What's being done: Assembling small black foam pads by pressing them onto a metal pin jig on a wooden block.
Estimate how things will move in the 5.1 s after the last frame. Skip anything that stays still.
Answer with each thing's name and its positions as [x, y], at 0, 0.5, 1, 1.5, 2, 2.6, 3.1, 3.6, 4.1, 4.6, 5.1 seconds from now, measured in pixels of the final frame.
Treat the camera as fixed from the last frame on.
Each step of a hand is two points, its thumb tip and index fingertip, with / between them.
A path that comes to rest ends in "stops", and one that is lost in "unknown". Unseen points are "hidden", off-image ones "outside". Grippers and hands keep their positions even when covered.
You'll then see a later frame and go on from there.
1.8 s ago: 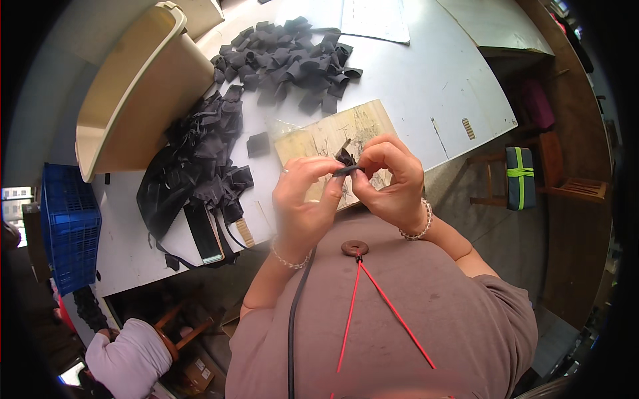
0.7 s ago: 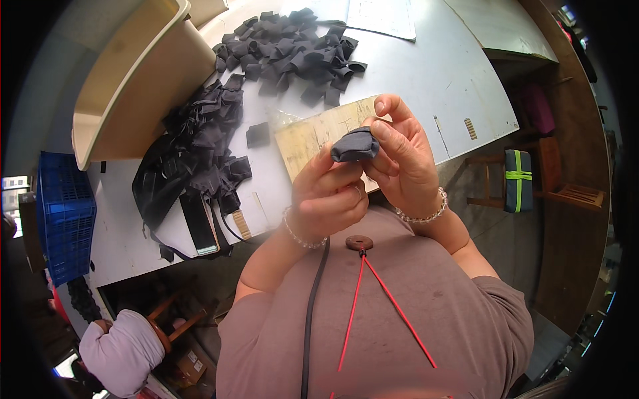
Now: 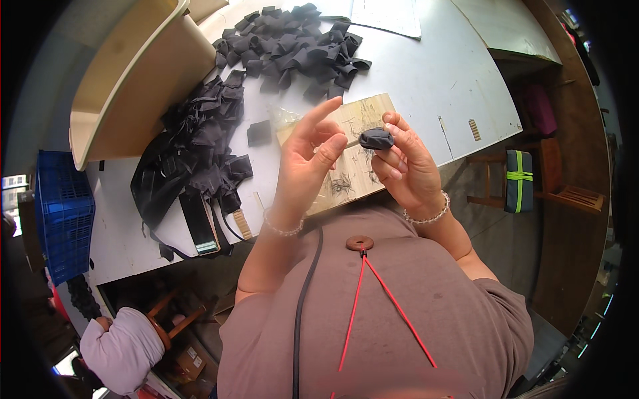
small black fabric pad: [375, 139] [374, 141] [373, 143] [373, 142] [371, 147] [376, 147] [356, 133] [355, 141] [350, 133] [349, 133] [342, 134]
left hand: [343, 138]/[351, 117] [376, 151]/[377, 127] [376, 151]/[376, 134] [375, 139]/[376, 126] [368, 153]/[369, 135] [375, 150]/[375, 131] [331, 116]/[348, 113] [328, 125]/[349, 125] [325, 124]/[336, 114] [326, 123]/[334, 113] [341, 143]/[331, 116]
right hand: [392, 128]/[387, 119] [385, 130]/[378, 124] [384, 133]/[378, 127] [381, 134]/[370, 128] [382, 139]/[374, 132] [387, 142]/[379, 132] [379, 136]/[372, 130] [374, 142]/[370, 138] [359, 148]/[365, 138] [361, 148]/[365, 140] [369, 138]/[363, 141]

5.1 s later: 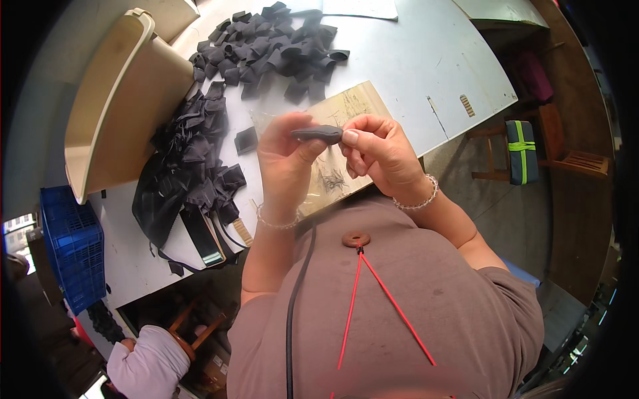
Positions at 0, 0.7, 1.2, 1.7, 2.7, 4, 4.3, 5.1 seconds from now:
small black fabric pad: [319, 134] [321, 143] [327, 139] [339, 138] [346, 138] [349, 140] [339, 141] [338, 142]
left hand: [319, 143]/[306, 117] [321, 151]/[310, 132] [317, 141]/[315, 128] [335, 144]/[328, 127] [350, 144]/[347, 129] [347, 142]/[342, 127] [342, 141]/[337, 131] [330, 138]/[330, 128]
right hand: [347, 133]/[342, 137] [352, 140]/[341, 146] [325, 152]/[326, 121] [362, 138]/[363, 120] [355, 145]/[353, 136] [351, 146]/[351, 137] [345, 146]/[346, 141] [348, 141]/[352, 138]

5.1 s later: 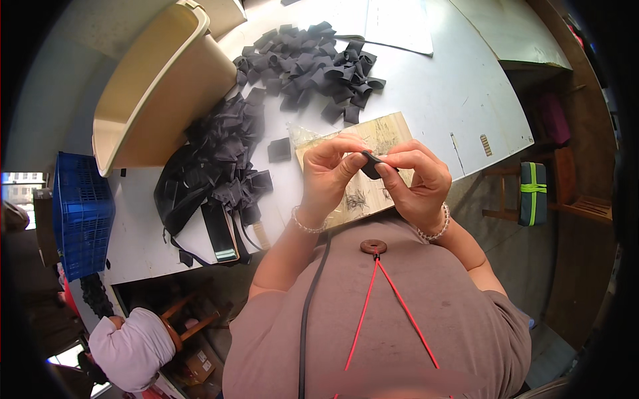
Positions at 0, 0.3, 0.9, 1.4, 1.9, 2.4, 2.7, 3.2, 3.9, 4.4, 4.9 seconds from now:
small black fabric pad: [371, 165] [378, 166] [374, 166] [368, 164] [379, 165] [369, 166] [373, 166] [374, 166] [357, 154] [358, 155] [378, 166]
left hand: [365, 160]/[365, 151] [376, 167]/[375, 153] [377, 167]/[374, 155] [368, 164]/[367, 153] [380, 167]/[379, 151] [368, 162]/[370, 153] [374, 167]/[374, 155] [376, 170]/[374, 155] [328, 150]/[341, 139] [341, 153]/[341, 137] [372, 169]/[371, 151]
right hand: [380, 165]/[384, 163] [383, 167]/[387, 163] [376, 168]/[380, 163] [375, 168]/[381, 167] [381, 164]/[386, 162] [376, 166]/[382, 166] [378, 166]/[383, 165] [376, 166]/[382, 160] [361, 160]/[366, 150] [363, 164]/[368, 151] [384, 170]/[389, 160]

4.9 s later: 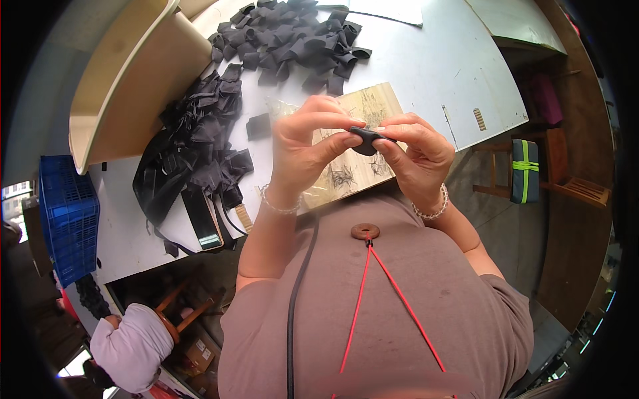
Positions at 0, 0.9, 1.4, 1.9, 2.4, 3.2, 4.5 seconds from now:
small black fabric pad: [366, 140] [382, 119] hidden hidden hidden hidden hidden
small black fabric pad: hidden hidden hidden [239, 64] [271, 118] [359, 160] [354, 170]
left hand: [360, 143]/[359, 122] [366, 116]/[359, 103] [230, 82]/[224, 74] [236, 75]/[235, 77] [247, 126]/[262, 120] [362, 181]/[356, 163] [347, 172]/[344, 163]
right hand: [373, 144]/[380, 133] [387, 114]/[388, 102] [345, 41]/[351, 37] [405, 95]/[397, 82] [380, 164]/[372, 146] [371, 173]/[367, 147] [363, 168]/[360, 164]

